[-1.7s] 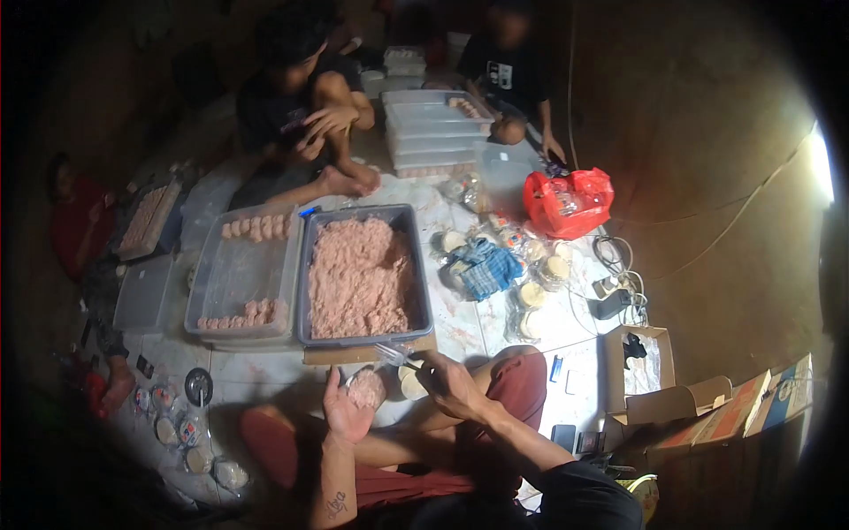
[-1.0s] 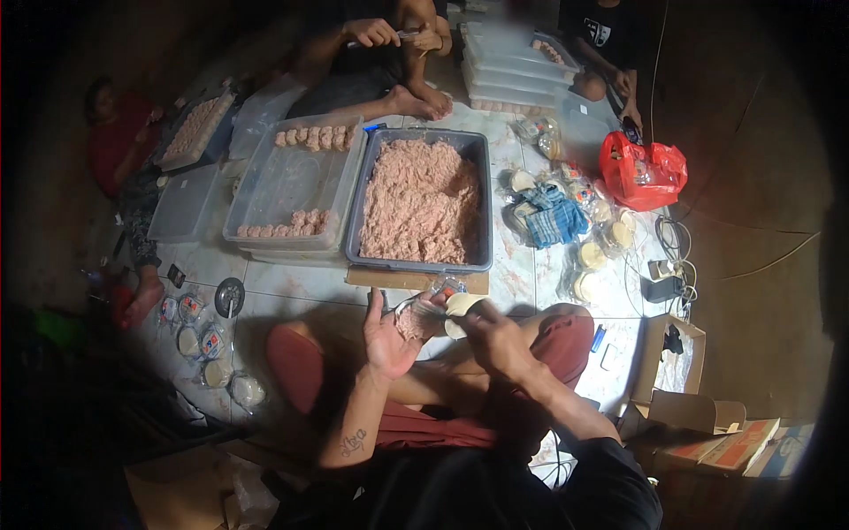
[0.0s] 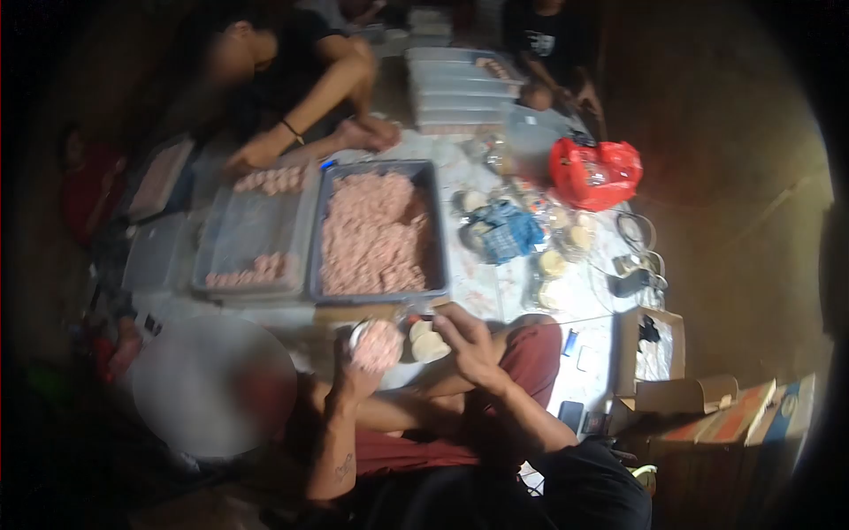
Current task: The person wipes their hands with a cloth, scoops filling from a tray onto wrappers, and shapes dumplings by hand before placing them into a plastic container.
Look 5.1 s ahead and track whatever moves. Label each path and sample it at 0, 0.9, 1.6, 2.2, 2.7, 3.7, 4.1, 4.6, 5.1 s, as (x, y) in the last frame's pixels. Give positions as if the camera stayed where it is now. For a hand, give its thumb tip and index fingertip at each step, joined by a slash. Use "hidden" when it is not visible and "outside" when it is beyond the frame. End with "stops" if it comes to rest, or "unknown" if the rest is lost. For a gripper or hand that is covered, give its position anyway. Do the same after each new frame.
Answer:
metal fork: (422, 317) (374, 349) (404, 352) (410, 359) (425, 353) (396, 354) (419, 295) (405, 355) (405, 339)
dumpling with pink filling: (375, 344) (322, 322) (351, 334) (360, 339) (356, 338) (373, 342) (382, 349) (387, 343) (376, 343)
left hand: (392, 342)/(394, 330) (292, 332)/(341, 302) (395, 337)/(365, 323) (401, 350)/(377, 327) (392, 351)/(371, 329) (401, 347)/(382, 332) (409, 362)/(392, 343) (411, 358)/(398, 346) (405, 349)/(390, 339)
right hand: (428, 325)/(420, 325) (402, 369)/(398, 365) (411, 370)/(398, 375) (419, 370)/(409, 375) (430, 368)/(421, 372) (426, 366)/(417, 355) (427, 311)/(423, 310) (437, 364)/(432, 354) (434, 362)/(431, 354)

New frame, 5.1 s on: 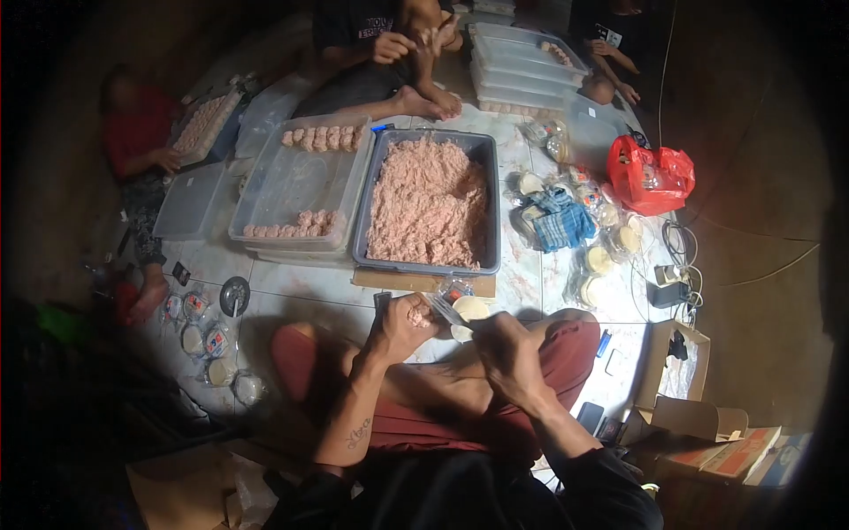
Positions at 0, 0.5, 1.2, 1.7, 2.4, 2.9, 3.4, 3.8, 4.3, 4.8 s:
metal fork: (454, 315) (461, 312) (446, 332) (445, 329) (450, 331) (473, 337) (448, 333) (456, 333) (496, 325) (523, 319)
dumpling with pink filling: (419, 315) (420, 317) (427, 324) (430, 316) (430, 321) (414, 317) (420, 324) (424, 316) (400, 301) (275, 208)
left hand: (448, 325)/(434, 313) (447, 330)/(431, 312) (453, 330)/(438, 321) (456, 333)/(443, 318) (452, 336)/(443, 319) (447, 324)/(427, 317) (448, 333)/(432, 320) (452, 330)/(437, 316) (425, 314)/(407, 288) (287, 191)/(275, 201)
right hand: (480, 343)/(479, 335) (489, 338)/(489, 330) (482, 348)/(477, 340) (477, 348)/(476, 343) (482, 346)/(482, 341) (480, 355)/(481, 349) (480, 356)/(473, 349) (477, 357)/(473, 349) (479, 347)/(476, 338) (528, 340)/(526, 332)

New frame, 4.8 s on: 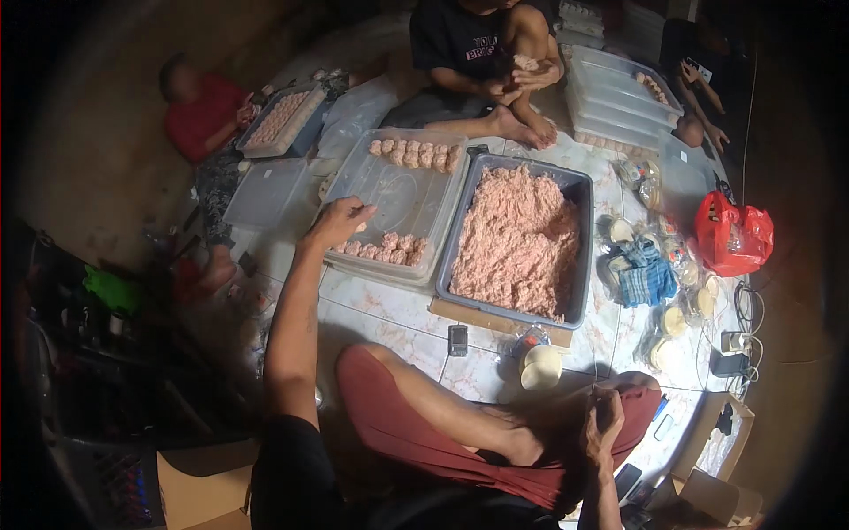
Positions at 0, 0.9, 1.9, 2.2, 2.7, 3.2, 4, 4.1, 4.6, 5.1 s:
metal fork: (594, 382) (596, 363) (569, 266) (563, 271) (567, 285) (543, 350) (522, 381) (526, 384) (531, 363) (557, 337)
dumpling with pink filling: (358, 225) hidden (373, 235) stops
dumpling with pink filling: hidden hidden hidden hidden (525, 343) (528, 339) (487, 357) (496, 362) stops
left hand: (373, 210)/(359, 217) (439, 268)/(423, 239) (540, 372)/(534, 359) (539, 358)/(533, 344) (536, 355)/(535, 338) (464, 316)/(534, 308) (451, 318)/(519, 324) (455, 320)/(522, 330) (459, 323)/(525, 332) (461, 314)/(529, 321)
right hand: (594, 403)/(594, 395) (595, 391)/(598, 381) (576, 256)/(578, 255) (572, 257)/(575, 252) (580, 288)/(584, 283) (554, 370)/(553, 363) (551, 406)/(542, 397) (555, 399)/(542, 388) (554, 383)/(550, 374) (570, 355)/(568, 348)

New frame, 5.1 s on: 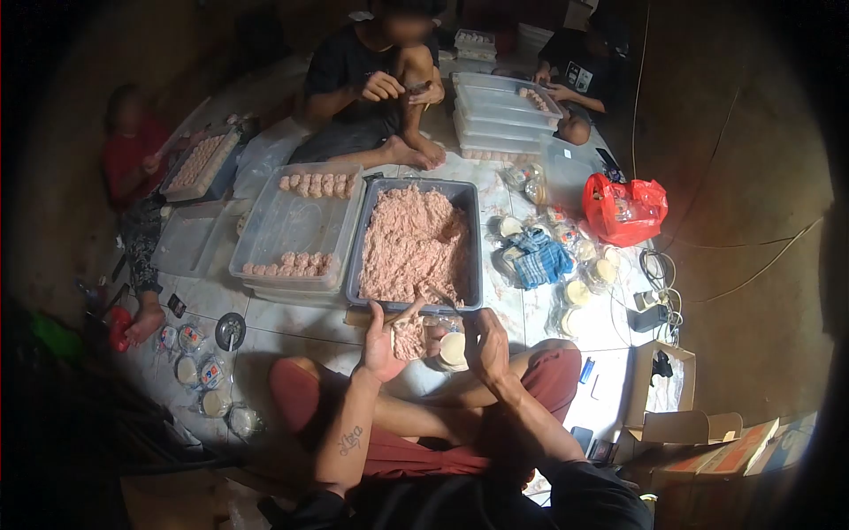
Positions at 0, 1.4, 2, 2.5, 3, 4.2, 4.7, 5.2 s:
metal fork: (455, 310) (436, 344) (437, 340) (429, 364) (435, 357) (440, 345) (441, 352) (447, 358)
left hand: (367, 302)/(428, 302) (370, 313)/(433, 323) (348, 320)/(398, 304) (365, 329)/(410, 315) (364, 326)/(408, 322) (438, 346)/(426, 339) (430, 348)/(409, 335) (431, 357)/(405, 333)
right hand: (471, 323)/(467, 318) (461, 355)/(449, 347) (460, 359)/(456, 351) (455, 381)/(444, 369) (463, 374)/(453, 366) (451, 361)/(443, 360) (449, 372)/(440, 373) (455, 372)/(449, 372)

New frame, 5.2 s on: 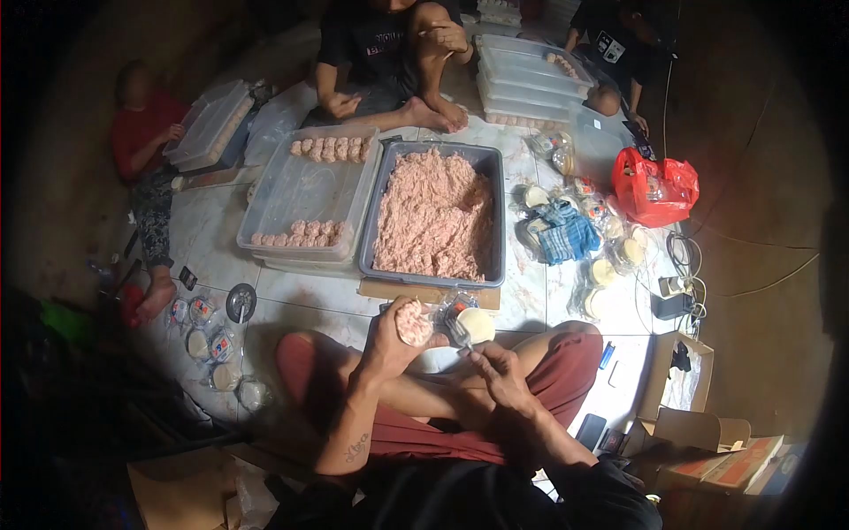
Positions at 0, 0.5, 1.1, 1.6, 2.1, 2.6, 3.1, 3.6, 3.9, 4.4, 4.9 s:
metal fork: (464, 339) (456, 336) (445, 347) (445, 341) (499, 281) (447, 320) (447, 322) (434, 336) (445, 342) (447, 335) (446, 333)
dumpling with pink filling: (414, 322) (410, 320) (425, 336) (432, 338) (424, 333) (420, 317) (414, 317) (418, 328) (416, 336) (419, 328) (417, 325)
left hand: (446, 340)/(419, 312) (448, 336)/(425, 315) (457, 354)/(439, 330) (452, 352)/(438, 337) (450, 349)/(439, 328) (449, 325)/(434, 311) (442, 325)/(433, 307) (431, 332)/(434, 310) (441, 344)/(433, 327) (451, 343)/(434, 327) (448, 333)/(430, 319)
right hand: (472, 355)/(465, 353) (471, 354)/(465, 349) (459, 365)/(454, 358) (489, 345)/(475, 334) (513, 290)/(507, 282) (474, 332)/(467, 324) (478, 341)/(475, 334) (470, 353)/(468, 347) (475, 358)/(468, 350) (474, 352)/(473, 347) (475, 349)/(471, 343)

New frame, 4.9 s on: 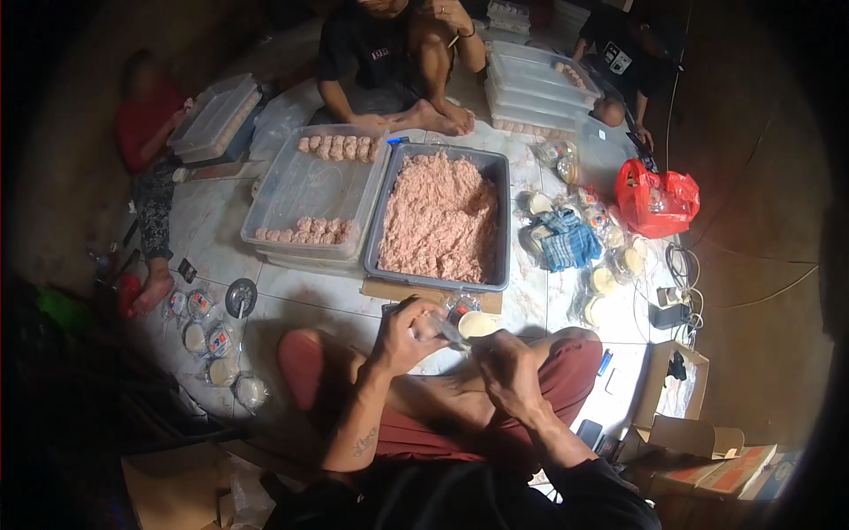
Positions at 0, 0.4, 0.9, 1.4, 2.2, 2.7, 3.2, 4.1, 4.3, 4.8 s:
metal fork: (454, 334) (450, 331) (441, 340) (492, 318) (526, 317) (524, 315) (481, 263) (457, 270) (458, 267) (480, 278)
dumpling with pink filling: (424, 326) (423, 318) (423, 329) (372, 298) (289, 223) stops
round dumpling wrapper: hidden hidden hidden hidden hidden hidden hidden (472, 330) (472, 334) (441, 289)
left hand: (455, 335)/(437, 320) (445, 333)/(433, 320) (447, 337)/(431, 326) (400, 311)/(388, 294) (309, 200)/(300, 210) (328, 215)/(323, 200) (473, 345)/(481, 332) (477, 321)/(469, 316) (474, 323)/(471, 319) (393, 273)/(442, 270)
right hand: (482, 350)/(478, 345) (481, 346)/(480, 339) (476, 357)/(472, 349) (504, 332)/(508, 336) (536, 334)/(534, 336) (534, 331)/(532, 331) (481, 254)/(487, 250) (458, 262)/(464, 257) (459, 258)/(463, 251) (481, 282)/(475, 272)

